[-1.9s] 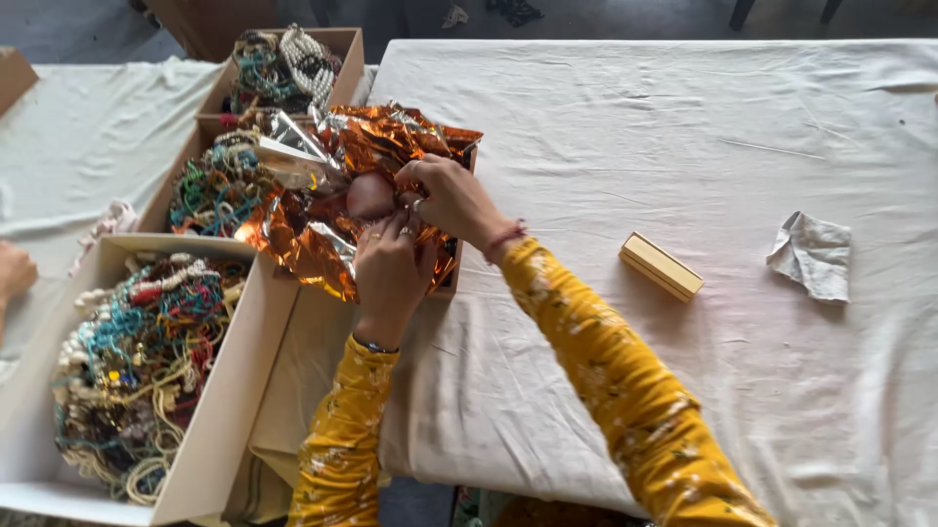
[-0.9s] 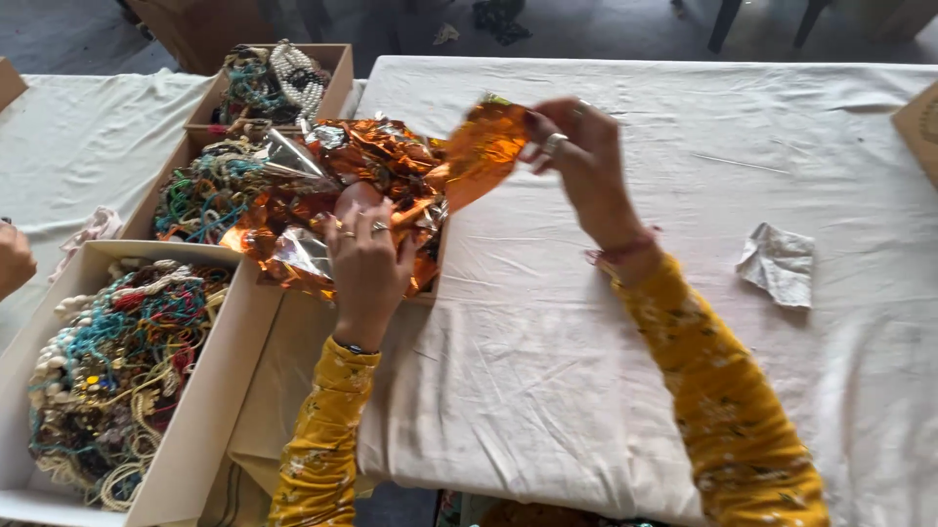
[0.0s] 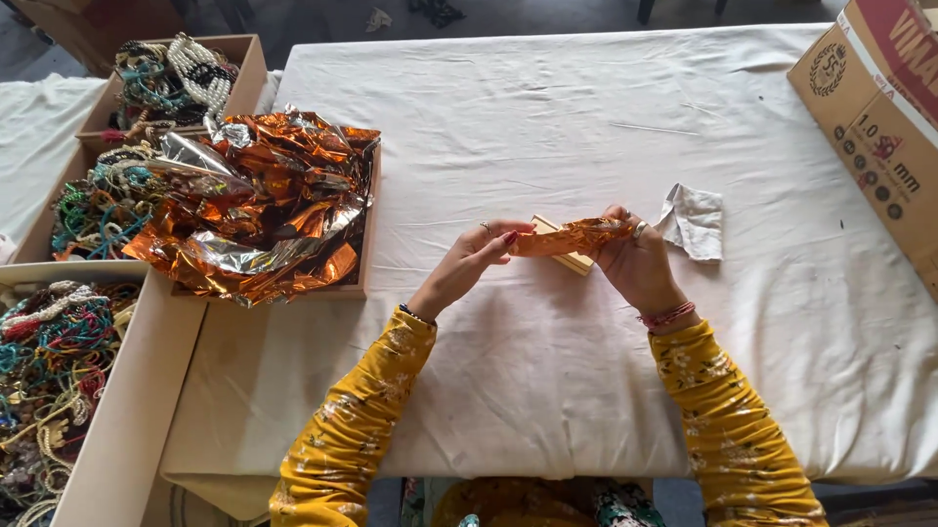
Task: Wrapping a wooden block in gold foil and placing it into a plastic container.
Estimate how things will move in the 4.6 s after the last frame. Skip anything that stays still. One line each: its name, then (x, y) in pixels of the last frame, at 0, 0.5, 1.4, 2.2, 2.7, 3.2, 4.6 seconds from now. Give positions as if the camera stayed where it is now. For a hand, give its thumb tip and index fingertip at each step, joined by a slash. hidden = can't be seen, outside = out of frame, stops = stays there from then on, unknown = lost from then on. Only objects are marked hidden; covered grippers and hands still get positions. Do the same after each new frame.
small orange-gold and silver foil sheet: (572, 237) (559, 239) (536, 249) (537, 269) (542, 250) (474, 201) (534, 274)
left hand: (512, 238)/(531, 232) (521, 257)/(501, 250) (499, 228)/(493, 223) (510, 237)/(486, 205) (487, 226)/(504, 232) (433, 202)/(445, 195) (521, 255)/(522, 213)
right hand: (627, 213)/(610, 220) (589, 235)/(584, 218) (582, 223)/(559, 231) (572, 237)/(576, 228) (592, 224)/(589, 224) (584, 226)/(586, 212) (580, 271)/(609, 268)

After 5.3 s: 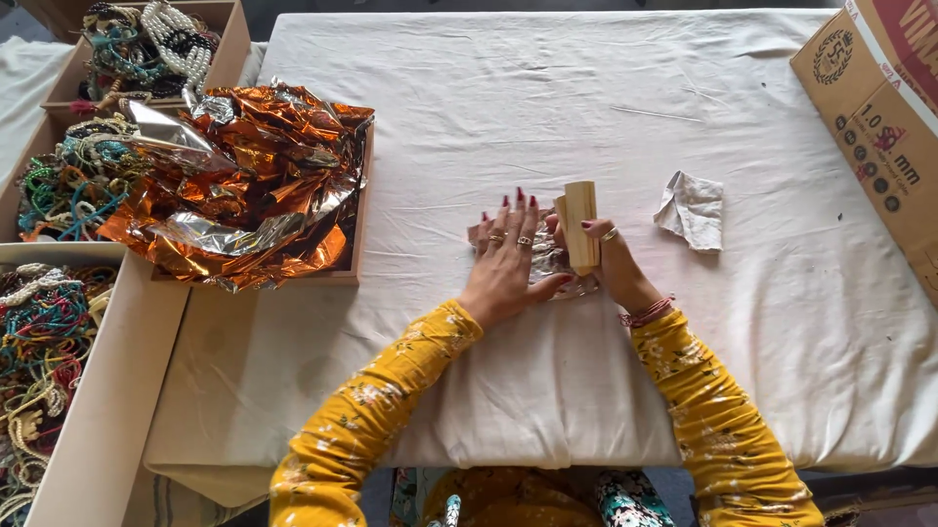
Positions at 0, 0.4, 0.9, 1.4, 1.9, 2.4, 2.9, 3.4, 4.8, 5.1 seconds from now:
small orange-gold and silver foil sheet: (547, 256) (540, 254) (549, 223) (556, 219) (565, 213) (561, 214) (562, 216) (567, 229) (540, 233) (530, 245)
wooden block: (580, 227) (570, 228) (536, 236) (542, 242) (543, 237) (539, 239) (545, 242) (550, 248) hidden hidden
left hand: (569, 280)/(530, 199) (553, 300)/(525, 214) (551, 293)/(506, 192) (547, 287)/(516, 201) (562, 283)/(531, 191) (562, 284)/(535, 195) (561, 282)/(540, 199) (568, 279)/(539, 204) (550, 276)/(525, 188) (529, 217)/(508, 185)
right hand: (589, 221)/(552, 222) (567, 230)/(558, 224) (521, 248)/(554, 220) (546, 259)/(553, 220) (564, 228)/(559, 212) (559, 241)/(553, 219) (558, 240)/(556, 223) (591, 216)/(611, 205) (532, 270)/(526, 246) (539, 282)/(529, 246)

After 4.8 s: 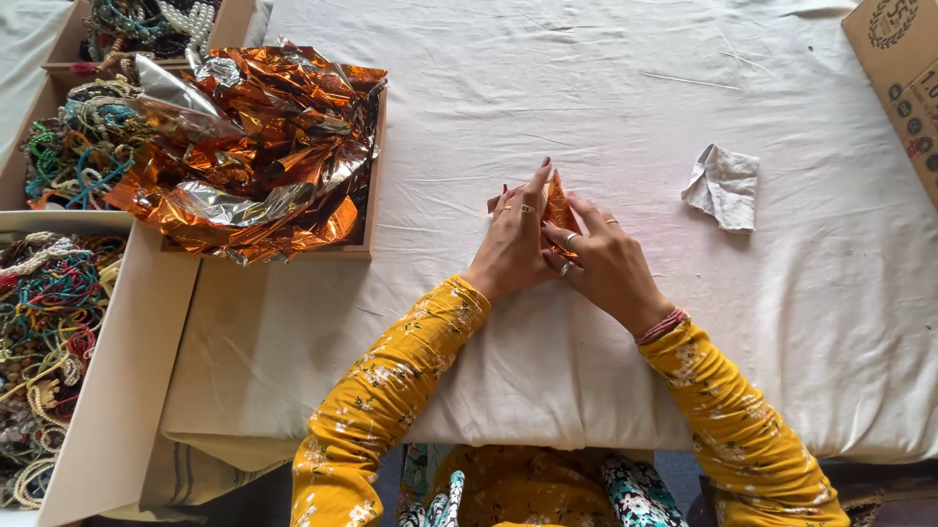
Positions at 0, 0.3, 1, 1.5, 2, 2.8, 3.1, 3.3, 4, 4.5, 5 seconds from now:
small orange-gold and silver foil sheet: (557, 212) (546, 225) (538, 229) (547, 230) (556, 240) (555, 225) (549, 218) (548, 218) (549, 218) stops
left hand: (565, 258)/(542, 164) (546, 196)/(524, 160) (530, 179)/(520, 183) (521, 191)/(510, 195) (549, 238)/(575, 205) (537, 234)/(530, 171) (553, 287)/(528, 236) (555, 291)/(531, 245) (532, 227)/(539, 211) (536, 222)/(555, 188) (535, 222)/(554, 188)
right hand: (547, 252)/(542, 227) (554, 264)/(545, 226) (559, 267)/(547, 235) (583, 263)/(568, 243) (593, 264)/(574, 244) (571, 245)/(577, 206) (569, 238)/(580, 200) (569, 231)/(583, 196) (574, 237)/(570, 198) (575, 232)/(579, 186) (573, 227)/(569, 202)

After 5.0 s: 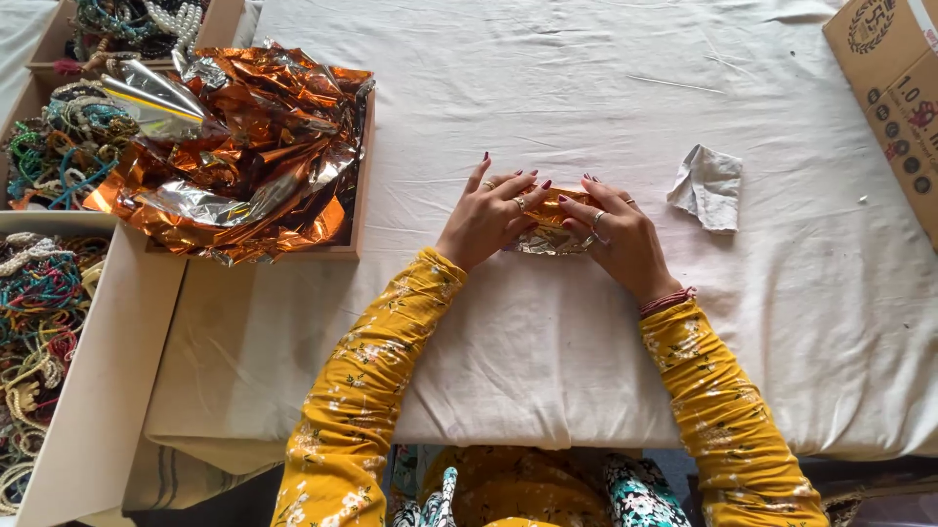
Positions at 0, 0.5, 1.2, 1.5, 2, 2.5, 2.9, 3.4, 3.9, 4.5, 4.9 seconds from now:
small orange-gold and silver foil sheet: (551, 220) (551, 219) (558, 226) (554, 228) (561, 234) (554, 241) (551, 246) (548, 245) (561, 240) (553, 227) (554, 230)
left hand: (531, 220)/(550, 187) (531, 216)/(544, 195) (530, 231)/(541, 205) (550, 228)/(548, 177) (541, 242)/(559, 218) (534, 261)/(540, 219) (532, 258)/(541, 222) (534, 255)/(540, 223) (534, 241)/(556, 220) (543, 235)/(553, 205) (541, 236)/(550, 210)
right hand: (569, 225)/(565, 200) (575, 221)/(569, 197) (578, 241)/(585, 212) (581, 246)/(585, 219) (585, 237)/(579, 214) (573, 258)/(572, 231) (569, 270)/(566, 231) (562, 262)/(562, 219) (566, 260)/(571, 222) (579, 244)/(576, 215) (571, 248)/(574, 220)

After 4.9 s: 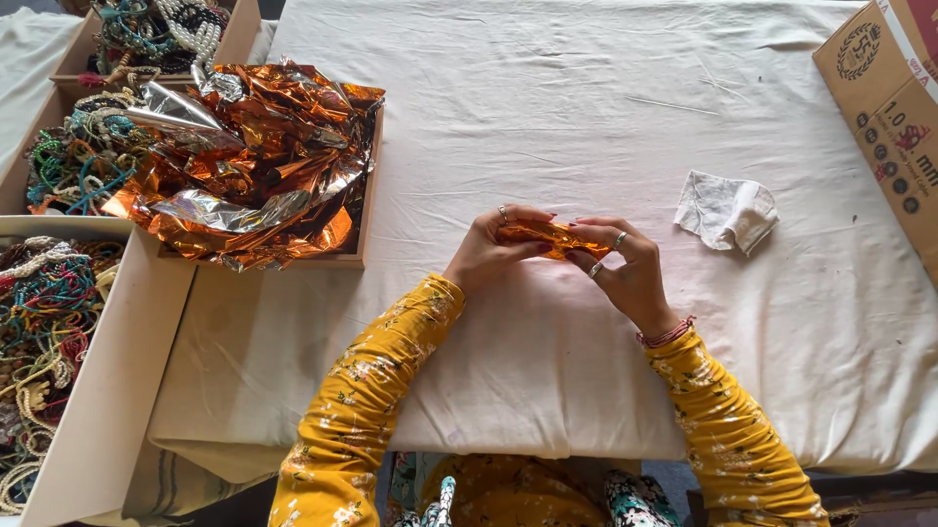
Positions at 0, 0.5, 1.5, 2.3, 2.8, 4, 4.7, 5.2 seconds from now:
left hand: (541, 244)/(550, 220) (544, 245)/(546, 237) (536, 246)/(544, 229) (538, 236)/(541, 224) (534, 256)/(544, 202) (534, 215)/(552, 210) (552, 229)/(564, 220) (556, 239)/(565, 229)
right hand: (570, 256)/(573, 229) (573, 256)/(566, 236) (581, 241)/(580, 233) (579, 240)/(578, 234) (577, 260)/(573, 239) (591, 240)/(576, 226) (583, 245)/(581, 238) (572, 256)/(579, 239)

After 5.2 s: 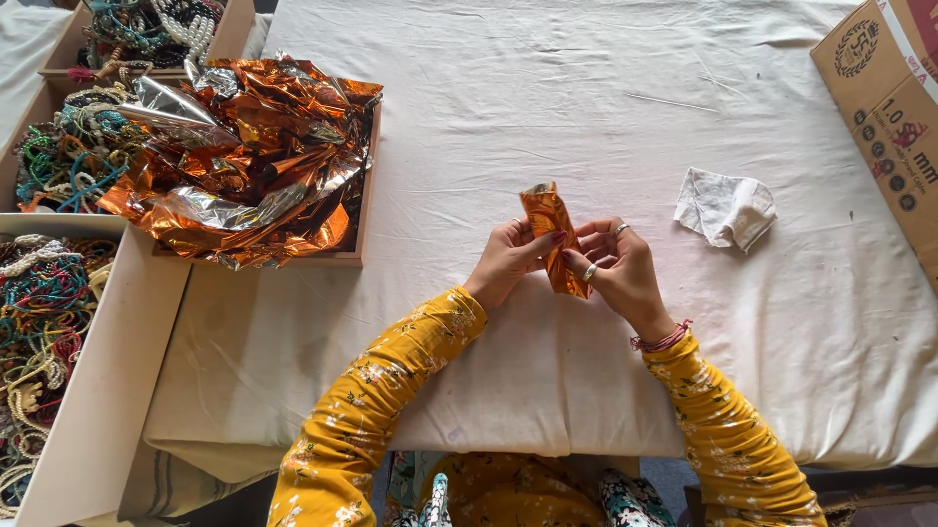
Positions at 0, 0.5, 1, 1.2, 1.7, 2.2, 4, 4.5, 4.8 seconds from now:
small orange-gold and silver foil sheet: (555, 239) (533, 220) (534, 223) (544, 228) (551, 228) (542, 240) (491, 211) (489, 208) (480, 204)
left hand: (555, 236)/(565, 226) (525, 206)/(534, 203) (533, 213)/(537, 208) (535, 219)/(541, 206) (526, 238)/(527, 216) (527, 259)/(522, 227) (509, 220)/(497, 181) (518, 229)/(496, 181) (517, 224)/(487, 175)
right hand: (571, 253)/(578, 236) (563, 256)/(569, 235) (565, 251)/(573, 233) (575, 251)/(584, 217) (572, 244)/(575, 222) (564, 267)/(568, 238) unknown

